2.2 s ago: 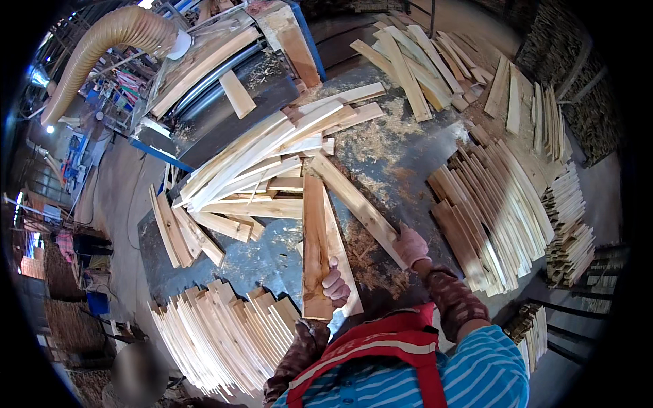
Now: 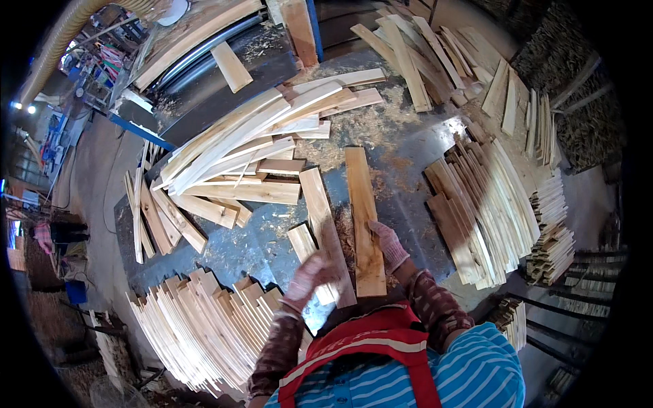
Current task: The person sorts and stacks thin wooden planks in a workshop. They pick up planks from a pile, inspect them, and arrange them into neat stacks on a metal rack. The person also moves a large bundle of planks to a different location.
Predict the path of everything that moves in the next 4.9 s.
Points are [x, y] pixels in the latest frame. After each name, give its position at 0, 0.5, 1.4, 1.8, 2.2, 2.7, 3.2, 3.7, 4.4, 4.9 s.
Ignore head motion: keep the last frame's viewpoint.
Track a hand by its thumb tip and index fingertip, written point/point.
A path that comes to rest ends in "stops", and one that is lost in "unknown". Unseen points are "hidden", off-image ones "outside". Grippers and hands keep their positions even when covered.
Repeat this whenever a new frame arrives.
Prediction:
wide knotty plank: [364, 221] [327, 211] [296, 203] [316, 213] [333, 232] [332, 238] [332, 238] [332, 238] [332, 238] hidden
light tan plank: [207, 211] [207, 211] [207, 211] [207, 211] [207, 211] [201, 205] [182, 222] [186, 219] [252, 263] [343, 233]
pale narrow plank: [180, 219] [180, 219] [180, 219] [180, 219] [180, 219] [180, 219] [180, 219] [174, 215] [216, 237] [317, 217]
long tan plank: hidden hidden hidden [250, 188] [250, 188] [237, 189] [238, 185] [246, 218] [344, 187] [379, 188]
left hand: [315, 257]/[325, 253] [330, 278]/[329, 256] [328, 281]/[325, 257] [331, 265]/[325, 253] [273, 250]/[273, 247] [232, 211]/[230, 220] [214, 243]/[215, 244] [212, 229]/[205, 234] [296, 291]/[288, 278] [354, 284]/[345, 273]
right hand: [369, 220]/[360, 226] [352, 210]/[356, 186] [300, 183]/[298, 185] [320, 182]/[322, 190] [337, 235]/[344, 219] [294, 203]/[282, 177] [284, 178]/[283, 171] [292, 228]/[289, 225] [402, 256]/[401, 243] [331, 255]/[354, 224]

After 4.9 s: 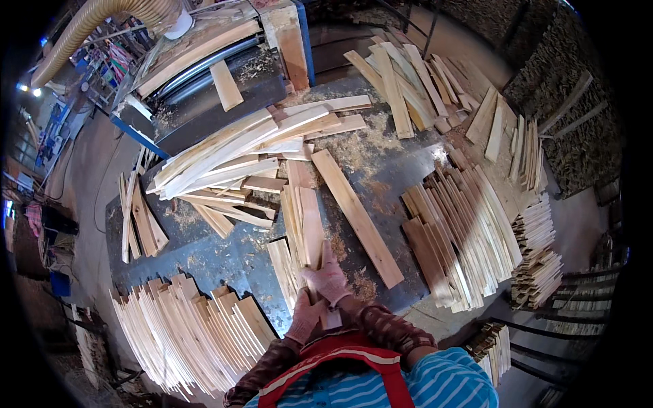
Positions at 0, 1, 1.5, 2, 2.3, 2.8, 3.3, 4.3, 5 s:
light tan plank: [314, 250] [328, 249] stops
pale narrow plank: [294, 235] [221, 238] [213, 273] [131, 223] stops
tan wooden plank: hidden [215, 216] [215, 216] [215, 216] [209, 213] [161, 218] [224, 274] [303, 245] [298, 249]
long whitish plank: hidden hidden hidden hidden [254, 179] [240, 184] [274, 219] [372, 197] [381, 201]
left hand: [324, 300]/[317, 289] [252, 257]/[258, 256] [181, 279]/[184, 275] [219, 225]/[198, 223] [236, 225]/[209, 220] [160, 225]/[168, 224] [254, 295]/[262, 288] [327, 300]/[327, 300] [302, 279]/[304, 282]
right hand: [303, 270]/[329, 243] [263, 272]/[260, 240] [271, 261]/[270, 239] [263, 188]/[260, 165] [281, 174]/[282, 156] [277, 179]/[279, 183] [332, 259]/[324, 259] [387, 264]/[389, 253] [400, 265]/[396, 260]

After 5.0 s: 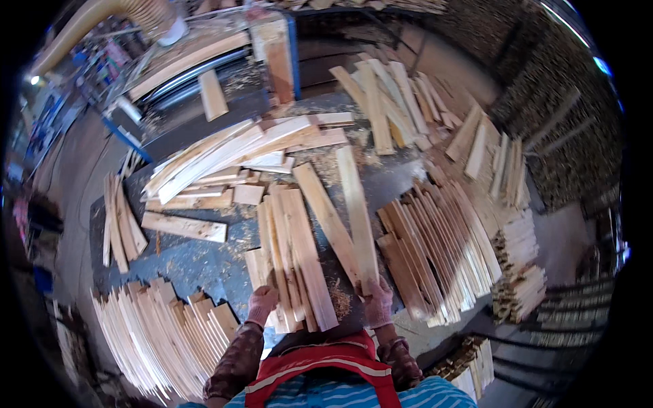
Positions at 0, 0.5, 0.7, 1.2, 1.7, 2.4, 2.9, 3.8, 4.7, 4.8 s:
long whitish plank: [357, 216] [399, 106] [391, 106] stops
knotty pale plank: [184, 226] [184, 226] [174, 222] [170, 225] [196, 244] [270, 260] [274, 262] hidden hidden hidden
thin tan plank: hidden [184, 201] [184, 201] [178, 197] [208, 246] [277, 254] [279, 255] hidden hidden hidden
smooth beige plank: hidden hidden hidden hidden hidden hidden hidden [206, 196] [234, 280] [237, 290]
short whitish plank: hidden hidden hidden hidden hidden hidden [216, 170] [207, 181] [269, 252] [274, 254]
left hand: [277, 289]/[279, 293] [230, 242]/[220, 245] [223, 227]/[202, 239] [225, 238]/[203, 242] [236, 266]/[244, 261] [275, 286]/[252, 282] [273, 289]/[266, 286] [226, 194]/[230, 194] [254, 298]/[258, 289] [263, 308]/[264, 299]
right hand: [373, 279]/[370, 274] [418, 150]/[410, 151] [311, 178]/[309, 166] [235, 203]/[230, 194] [254, 290]/[254, 283] [301, 277]/[319, 247] [307, 287]/[327, 260] [254, 165]/[256, 151] [316, 298]/[320, 275] [320, 293]/[324, 271]

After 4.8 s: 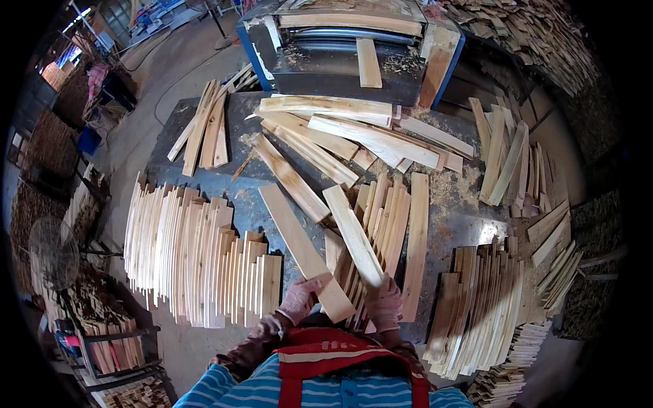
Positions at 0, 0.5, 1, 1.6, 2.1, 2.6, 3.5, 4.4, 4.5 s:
long tan plank: [417, 247] [417, 247] [417, 247] [417, 247] [417, 247] [417, 247] [417, 247] [367, 210] [338, 199]
smooth beige plank: [305, 251] [276, 258] [271, 231] stops
short whitish plank: [354, 237] [446, 290] [439, 296] stops
bark-streaked plank: [290, 178] [290, 178] [290, 178] [284, 169] [323, 217] [334, 244] [332, 248] hidden hidden
thin tan plank: [310, 153] [310, 153] [310, 153] [301, 150] [330, 216] [345, 246] [339, 248] hidden hidden
left hand: [319, 280]/[324, 272] [276, 299]/[274, 299] [304, 239]/[287, 226] [312, 211]/[285, 196] [320, 258]/[323, 260] [299, 263]/[297, 264] [333, 271]/[322, 271] [357, 236]/[358, 219] [323, 235]/[323, 216]
right hand: [373, 293]/[389, 276] [431, 342]/[432, 343] [399, 247]/[408, 234] [335, 192]/[335, 193] [327, 280]/[335, 263] [373, 310]/[396, 294] [359, 285]/[373, 270] [374, 237]/[370, 229] [405, 181]/[411, 161]

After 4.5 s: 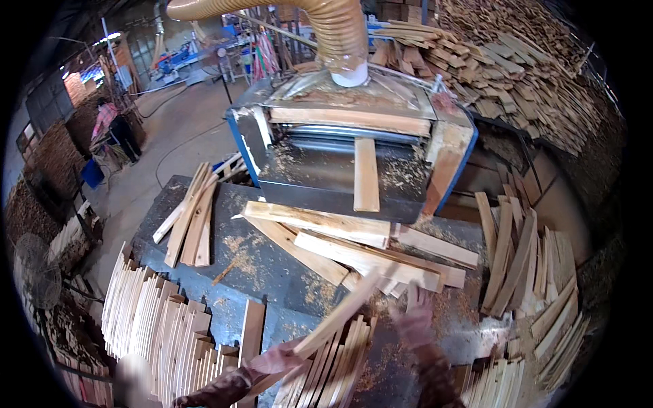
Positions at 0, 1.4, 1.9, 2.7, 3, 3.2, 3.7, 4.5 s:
long tan plank: [321, 331] [253, 342] [253, 342] [253, 342] hidden hidden hidden hidden
long cream plank: [367, 261] [388, 341] [364, 382] [371, 386] [375, 377] [367, 380] [359, 379] hidden
orange-brown plank: [408, 261] [408, 356] [401, 341] [368, 331] [286, 343] [250, 337] [247, 336] hidden
whitish plank: hidden [363, 261] [363, 261] [363, 261] [363, 261] [363, 261] [363, 261] [318, 305]
left hand: [303, 362]/[306, 341] [301, 376]/[297, 364] [307, 379]/[295, 366] [349, 388]/[343, 355] [271, 378]/[264, 366] [259, 374]/[246, 364] [253, 373]/[237, 357] [313, 315]/[320, 307]
right hand: [401, 307]/[410, 287] [374, 407]/[385, 402] [396, 378]/[414, 365] [334, 406]/[348, 389] outside/[376, 398] outside/[367, 402] [381, 327]/[391, 316] [390, 298]/[400, 278]

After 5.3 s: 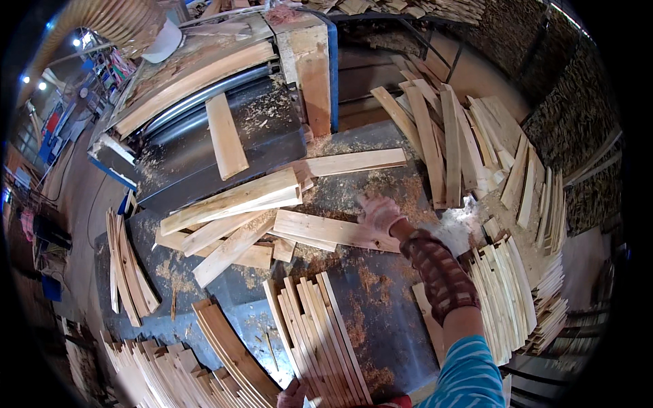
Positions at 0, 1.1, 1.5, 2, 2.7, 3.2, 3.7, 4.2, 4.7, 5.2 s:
pale pink plank: [352, 162] [352, 162] [356, 278] [352, 341] [352, 341] hidden hidden hidden hidden hidden
pinkish knotty plank: [339, 231] [339, 231] [339, 231] [339, 231] [364, 304] [357, 325] [357, 325] hidden hidden hidden
yellowish knotty plank: [229, 199] [229, 199] [229, 199] [229, 199] [229, 199] [229, 199] [230, 213] [350, 217] [400, 262] [336, 289]
pale cream plank: hidden hidden hidden hidden [244, 212] [244, 212] [231, 226] [332, 226] [382, 261] [382, 261]
left hand: [303, 389]/[295, 379] [309, 371]/[301, 370] [303, 372]/[288, 360] [308, 370]/[301, 366] [306, 361]/[295, 356] [316, 363]/[295, 356] [316, 366]/[294, 358] [314, 359]/[296, 353] [288, 342]/[272, 334] [331, 352]/[330, 337]
right hand: [363, 215]/[362, 197] [381, 301]/[385, 293] [350, 305]/[371, 277] [364, 344]/[368, 324] [372, 337]/[376, 316] [302, 248]/[303, 212] [291, 221]/[291, 197] [379, 283]/[392, 257] [393, 326]/[394, 309] [359, 347]/[357, 332]

